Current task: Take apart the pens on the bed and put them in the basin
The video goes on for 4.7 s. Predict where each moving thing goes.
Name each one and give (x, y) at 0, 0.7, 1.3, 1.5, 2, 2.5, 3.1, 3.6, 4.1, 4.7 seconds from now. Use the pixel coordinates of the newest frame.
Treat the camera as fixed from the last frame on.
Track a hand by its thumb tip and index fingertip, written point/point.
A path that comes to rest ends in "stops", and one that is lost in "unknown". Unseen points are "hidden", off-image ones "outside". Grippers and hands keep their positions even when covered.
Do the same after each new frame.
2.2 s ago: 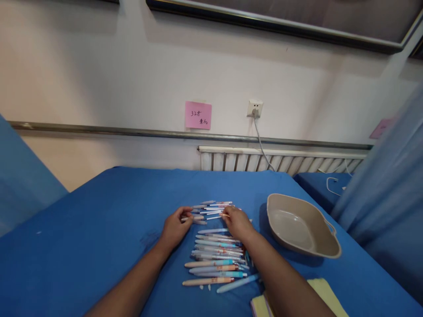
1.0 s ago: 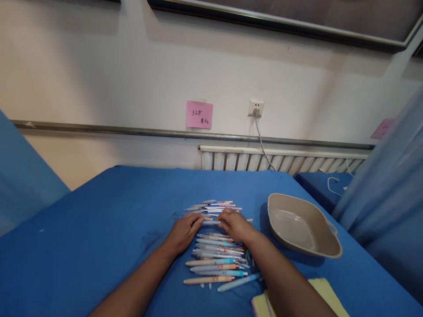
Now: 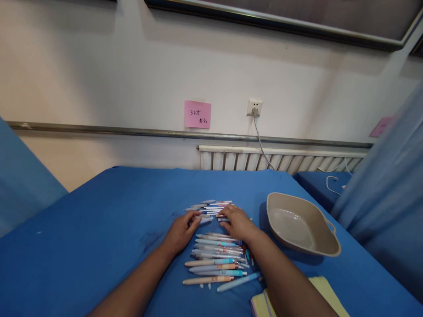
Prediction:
pale grey and white pen: (215, 235) (215, 235) (215, 235) (215, 235) (215, 235) (219, 231) (213, 222) stops
left hand: (201, 220)/(202, 215) (202, 227)/(206, 216) (206, 227)/(208, 229) (204, 224)/(204, 229) (196, 219)/(198, 222) (200, 221)/(202, 220) (202, 220)/(204, 225) (204, 225)/(206, 212) (202, 221)/(205, 214) (205, 225)/(206, 211)
right hand: (223, 224)/(219, 217) (224, 227)/(219, 220) (217, 229)/(212, 224) (218, 228)/(213, 224) (229, 224)/(226, 219) (225, 233)/(222, 232) (219, 225)/(218, 225) stops

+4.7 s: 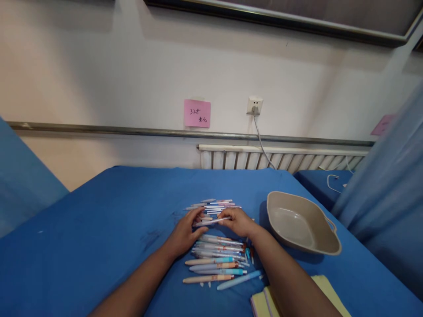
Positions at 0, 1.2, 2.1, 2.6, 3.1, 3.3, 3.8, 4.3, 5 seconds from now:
light blue pen: (215, 237) (215, 237) (213, 235) (214, 222) (213, 224) (214, 224) (204, 219) (205, 227) (205, 233)
left hand: (205, 224)/(206, 210) (199, 216)/(199, 215) (199, 222)/(202, 220) (204, 221)/(205, 225) (203, 221)/(206, 214) (204, 224)/(207, 214) (199, 220)/(202, 217) (203, 225)/(205, 224) (203, 222)/(205, 223)
right hand: (220, 223)/(218, 223) (222, 217)/(223, 218) (222, 236)/(219, 230) (220, 225)/(219, 225) (220, 225)/(219, 225) (220, 226)/(220, 225) (227, 222)/(225, 221) (226, 218)/(223, 218) (223, 217)/(218, 216)

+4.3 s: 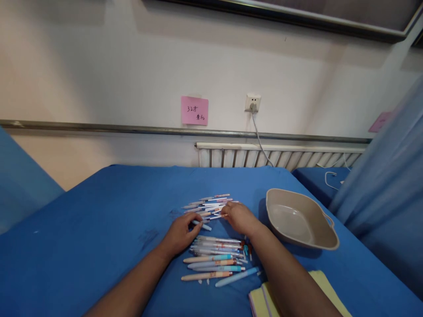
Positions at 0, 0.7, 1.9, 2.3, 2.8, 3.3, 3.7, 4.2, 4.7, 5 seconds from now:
pale peach pen: hidden hidden (214, 224) (211, 221) (211, 221) (206, 216) hidden hidden hidden hidden
left hand: (201, 223)/(203, 223) (202, 220)/(203, 222) (201, 222)/(204, 216) (205, 223)/(207, 219) (204, 223)/(208, 214) (198, 216)/(199, 211) (201, 222)/(204, 215) (205, 224)/(208, 219) (203, 223)/(206, 221) (201, 221)/(204, 217)
right hand: (225, 216)/(222, 216) (221, 215)/(217, 214) (220, 227)/(218, 227) (217, 224)/(217, 224) (217, 225)/(217, 222) (226, 219)/(224, 216) (235, 212)/(233, 210) (223, 220)/(220, 216) (226, 218)/(226, 214) (221, 237)/(216, 234)

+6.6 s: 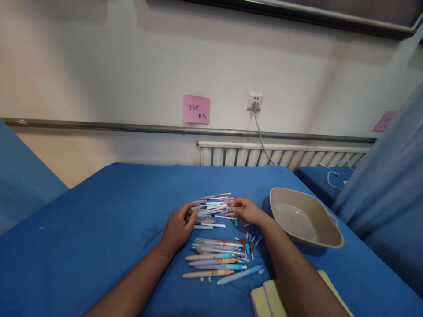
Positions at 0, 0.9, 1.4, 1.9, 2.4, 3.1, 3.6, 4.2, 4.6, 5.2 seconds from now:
translucent grey pen: (213, 240) (213, 240) (213, 240) (213, 227) (211, 222) (210, 217) (203, 212) hidden hidden hidden
white and pink patterned pen: hidden hidden hidden (222, 234) (222, 234) (222, 234) (222, 234) (222, 234) (219, 233) (213, 222)
left hand: (197, 212)/(197, 206) (191, 209)/(192, 206) (199, 215)/(201, 211) (204, 220)/(206, 214) (204, 220)/(206, 211) (198, 213)/(203, 211) (189, 207)/(191, 204) (196, 212)/(197, 207) (200, 215)/(201, 210) (209, 227)/(211, 220)
right hand: (231, 210)/(232, 211) (228, 218)/(225, 216) (220, 235)/(220, 230) (217, 233)/(218, 234) (218, 225)/(218, 225) (221, 220)/(221, 221) (229, 218)/(227, 217) (242, 210)/(238, 206) (224, 235)/(221, 230) (219, 225)/(218, 223)

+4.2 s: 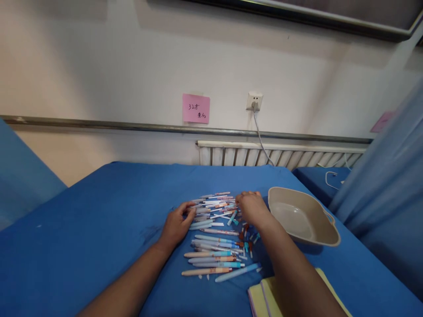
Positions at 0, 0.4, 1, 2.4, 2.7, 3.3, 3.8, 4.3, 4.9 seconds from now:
white and pink patterned pen: (221, 232) (217, 231) (211, 220) (210, 217) (210, 217) (204, 212) hidden hidden hidden
light blue pen: hidden hidden hidden (214, 238) (214, 238) (214, 238) (214, 238) (215, 238) (213, 222)
left hand: (195, 210)/(196, 206) (199, 213)/(200, 208) (208, 225)/(210, 218) (202, 216)/(205, 210) (202, 217)/(205, 211) (191, 209)/(193, 205) (184, 204)/(185, 201) (196, 212)/(198, 207) (202, 218)/(204, 214)
right hand: (241, 209)/(237, 205) (223, 233)/(219, 228) (218, 224)/(216, 222) (218, 219)/(218, 218) (218, 219)/(218, 217) (228, 215)/(228, 214) (229, 218)/(230, 218) (223, 237)/(221, 231) (220, 224)/(219, 225)

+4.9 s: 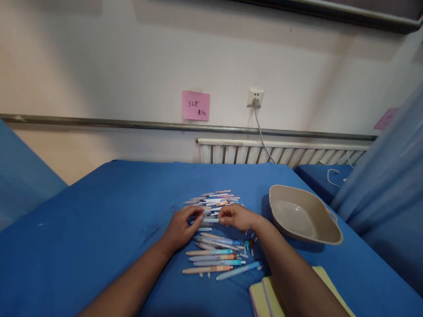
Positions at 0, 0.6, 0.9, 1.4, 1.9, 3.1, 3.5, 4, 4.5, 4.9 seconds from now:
light blue pen: (213, 220) (210, 216) (211, 216) (211, 218) (200, 211) hidden hidden hidden hidden hidden
left hand: (202, 217)/(204, 213) (202, 216)/(204, 206) (202, 215)/(205, 207) (203, 217)/(205, 205) (187, 203)/(189, 199) (207, 219)/(209, 218) (209, 226)/(209, 222) (206, 222)/(209, 218) (200, 247)/(205, 241) (197, 242)/(203, 234)
right hand: (220, 222)/(219, 223) (221, 219)/(220, 218) (221, 217)/(219, 216) (222, 219)/(220, 218) (227, 216)/(226, 214) (228, 210)/(229, 213) (221, 226)/(219, 222) (238, 219)/(236, 213) (223, 245)/(222, 237) (223, 230)/(222, 231)

